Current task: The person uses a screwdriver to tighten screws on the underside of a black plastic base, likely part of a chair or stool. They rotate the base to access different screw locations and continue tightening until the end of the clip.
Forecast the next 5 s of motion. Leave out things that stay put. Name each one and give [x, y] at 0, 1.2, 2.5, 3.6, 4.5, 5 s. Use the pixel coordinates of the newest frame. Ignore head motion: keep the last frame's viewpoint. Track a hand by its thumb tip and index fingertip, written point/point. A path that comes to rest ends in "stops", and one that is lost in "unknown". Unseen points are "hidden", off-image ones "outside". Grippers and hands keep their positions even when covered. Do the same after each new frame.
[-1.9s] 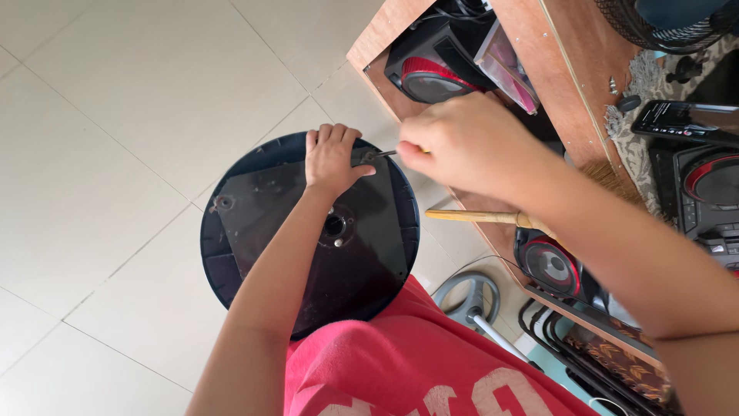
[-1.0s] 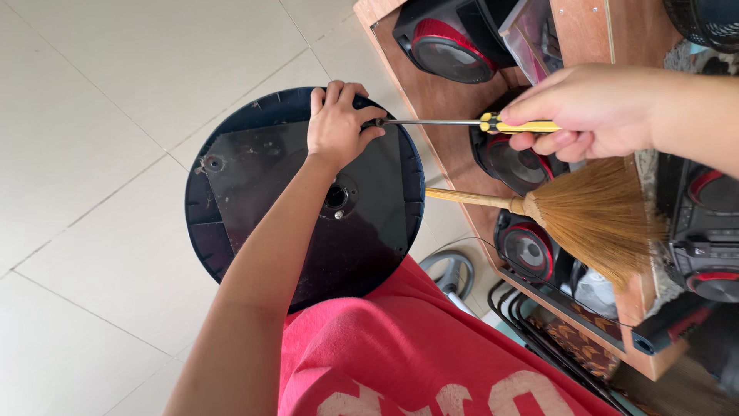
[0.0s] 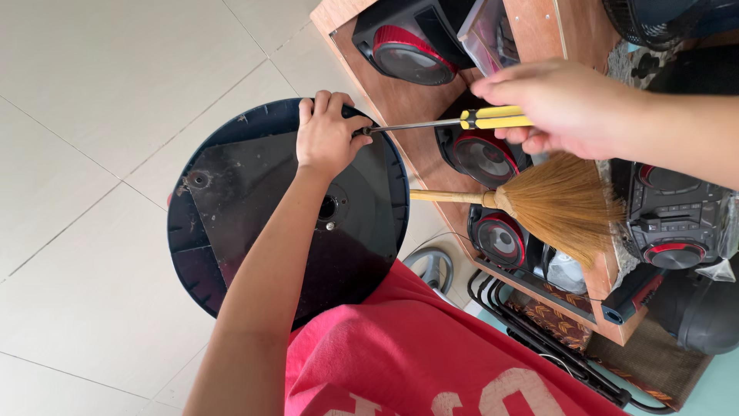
yellow-handled screwdriver: [454, 121] [454, 121] [462, 129] [462, 125] [461, 127] [470, 124]
right hand: [487, 94]/[474, 104] [484, 132]/[473, 114] [501, 101]/[495, 123] [495, 117]/[495, 133] [493, 118]/[489, 123] [512, 116]/[506, 113]

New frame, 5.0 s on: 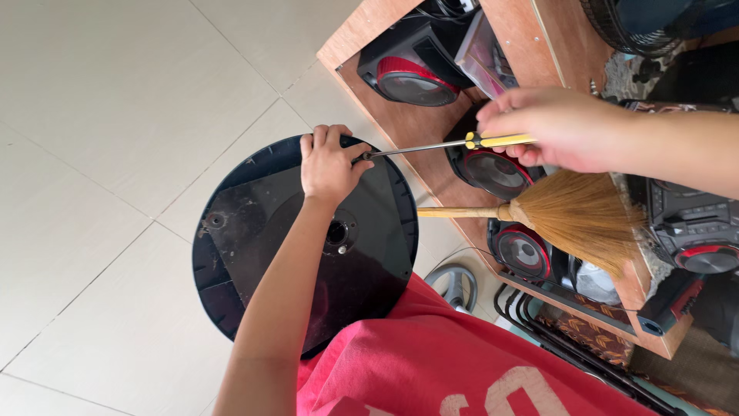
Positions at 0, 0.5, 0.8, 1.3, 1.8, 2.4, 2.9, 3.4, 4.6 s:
yellow-handled screwdriver: [456, 143] [445, 146] [443, 128] [447, 157] [446, 143] [452, 151] [456, 150] [463, 148] [461, 143]
right hand: [494, 133]/[489, 130] [488, 154]/[490, 142] [469, 127]/[468, 97] [482, 174]/[477, 158] [466, 151]/[479, 111] [480, 159]/[485, 141] [475, 158]/[478, 141] [481, 170]/[482, 153] [483, 165]/[479, 140]

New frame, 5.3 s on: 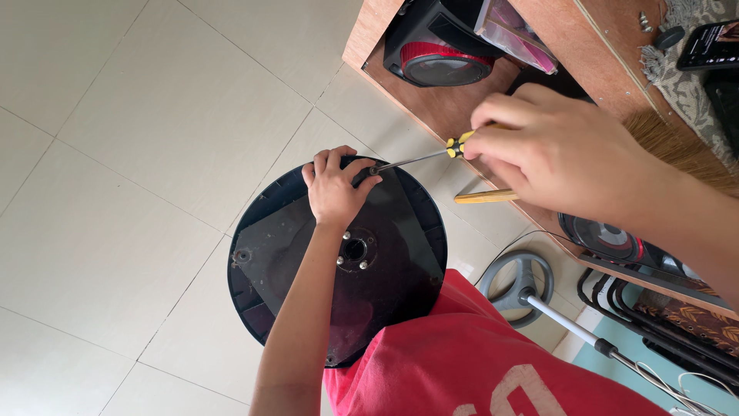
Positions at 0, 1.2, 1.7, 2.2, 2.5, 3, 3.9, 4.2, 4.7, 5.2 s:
yellow-handled screwdriver: [442, 153] [410, 276] [374, 273] [382, 269] [382, 269] [382, 269] [382, 269] [374, 280] [376, 281] [364, 291]
black square metal plate with pole: [342, 260] [344, 263] [343, 264] [344, 262] [344, 263] [344, 262] [344, 269] [342, 273] [345, 272] [343, 279]
small black rubber foot with screw: [368, 172] [357, 166] [358, 170] [366, 167] [359, 166] outside hidden hidden hidden hidden
left hand: [379, 180]/[371, 167] [372, 170]/[357, 156] [372, 175]/[355, 160] [367, 178]/[356, 158] [370, 177]/[357, 159] [372, 171]/[350, 154] [379, 177]/[344, 167] [367, 188]/[339, 171] [350, 154]/[337, 170] [275, 201]/[267, 198]
right hand: [479, 162]/[472, 152] [449, 275]/[433, 263] [401, 272]/[390, 258] [357, 174]/[361, 151] [359, 171]/[356, 158] outside [398, 205]/[406, 200] [395, 223]/[402, 228] [407, 221]/[403, 228] [408, 228]/[402, 229]

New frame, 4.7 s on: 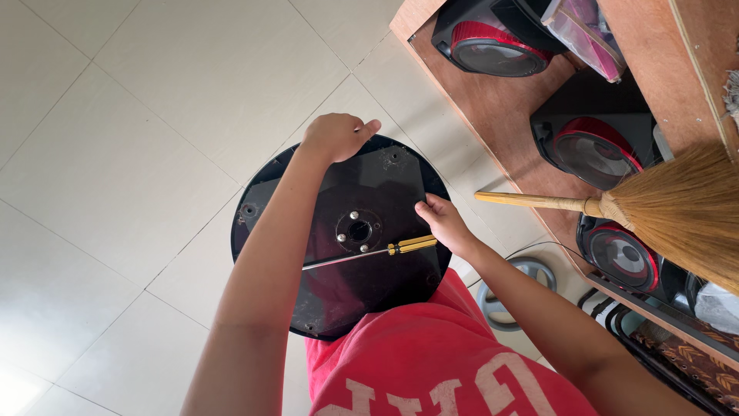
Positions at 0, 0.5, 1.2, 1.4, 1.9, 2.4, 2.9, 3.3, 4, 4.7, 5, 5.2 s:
yellow-handled screwdriver: [373, 253] [359, 261] [358, 268] [367, 263] [419, 244] [482, 235] [506, 215] [510, 235] [468, 228] [402, 203] [395, 191] [395, 182]
black square metal plate with pole: [344, 239] [341, 246] [347, 251] [358, 239] [420, 217] [483, 207] [506, 204] [520, 213] [482, 232] [386, 216] [381, 202] [380, 193]
round dark blue plastic base cover: [341, 237] [343, 236] [338, 241] [346, 230] [340, 236] [342, 225] [339, 220] [339, 215] [339, 201] [315, 180] [333, 167] [292, 172]
left hand: [376, 122]/[359, 137] [292, 153]/[284, 150] [267, 225]/[263, 205] [267, 236]/[262, 227] [291, 238]/[289, 231] [299, 233]/[296, 225] [298, 233]/[295, 229] [315, 247]/[302, 244] [314, 239]/[285, 232] [293, 243]/[307, 232] [339, 209]/[315, 200] [338, 195]/[316, 185]
right hand: [417, 204]/[412, 210] [416, 210]/[410, 211] [417, 212]/[412, 214] [429, 209]/[420, 203] [470, 184]/[459, 186] [527, 175]/[514, 187] [551, 174]/[531, 182] [541, 157]/[526, 158] [514, 158]/[505, 164] [469, 164]/[470, 167] [464, 164]/[473, 162] [431, 212]/[445, 192]

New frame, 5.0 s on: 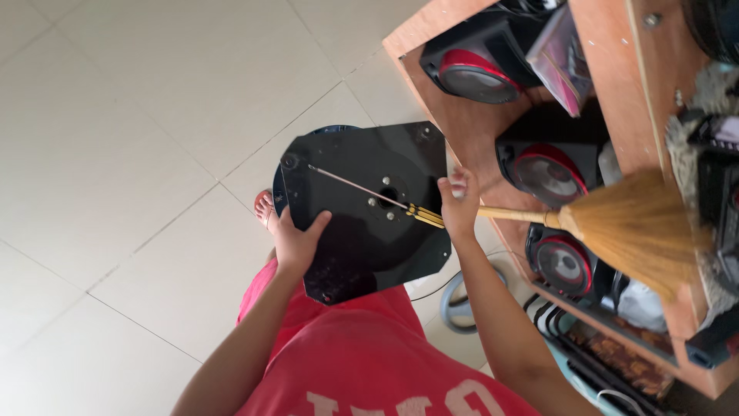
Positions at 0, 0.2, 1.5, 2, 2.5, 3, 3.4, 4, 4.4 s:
yellow-handled screwdriver: [381, 198] [380, 187] [455, 249] [452, 250] [449, 248] [445, 241] [445, 242] [431, 244] [443, 236]
black square metal plate with pole: [367, 208] [367, 199] [359, 194] [357, 196] [357, 193] [362, 197] [362, 202] [363, 202] [361, 208]
round dark blue plastic base cover: [323, 173] [285, 175] hidden hidden hidden [285, 182] [283, 186] [283, 187] [284, 180]
left hand: [329, 212]/[304, 203] [328, 199]/[306, 189] [321, 195]/[299, 184] [321, 197]/[299, 185] [320, 195]/[298, 187] [324, 196]/[303, 184] [326, 199]/[305, 186] [328, 198]/[305, 185] [323, 202]/[304, 186]
right hand: [443, 177]/[451, 177] [414, 219]/[427, 201] [482, 271]/[484, 256] [480, 271]/[481, 255] [476, 268]/[476, 253] [470, 252]/[472, 242] [471, 253]/[474, 243] [449, 261]/[451, 242] [471, 230]/[468, 238]

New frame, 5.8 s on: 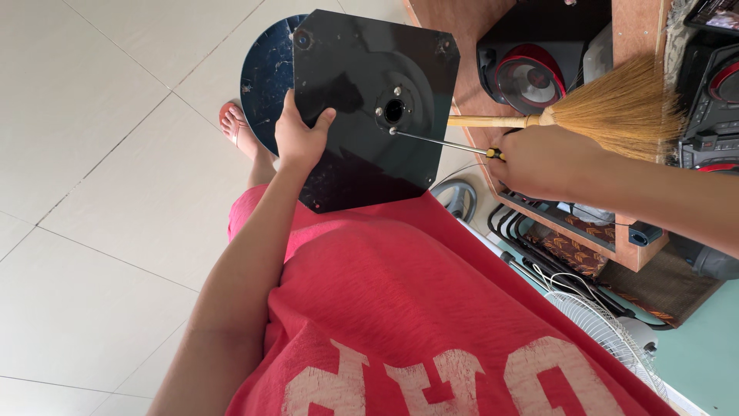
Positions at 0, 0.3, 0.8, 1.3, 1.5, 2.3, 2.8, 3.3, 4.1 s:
yellow-handled screwdriver: [476, 150] [464, 154] [474, 155] [473, 155] [471, 158] [471, 149] [456, 138] [472, 131] [477, 141]
round dark blue plastic base cover: [283, 88] [285, 82] [282, 88] [284, 79] [282, 79] [283, 78] [284, 90] [266, 97] [262, 97]
left hand: [332, 111]/[305, 89] [334, 114]/[310, 95] [333, 112]/[305, 91] [332, 124]/[300, 104] stops
right hand: [490, 162]/[516, 163] [491, 177]/[507, 178] [478, 156]/[488, 180] [482, 167]/[498, 181] [480, 168]/[498, 182] [484, 157]/[507, 177] [469, 145]/[483, 160] [501, 133]/[497, 139] [514, 141]/[524, 129]

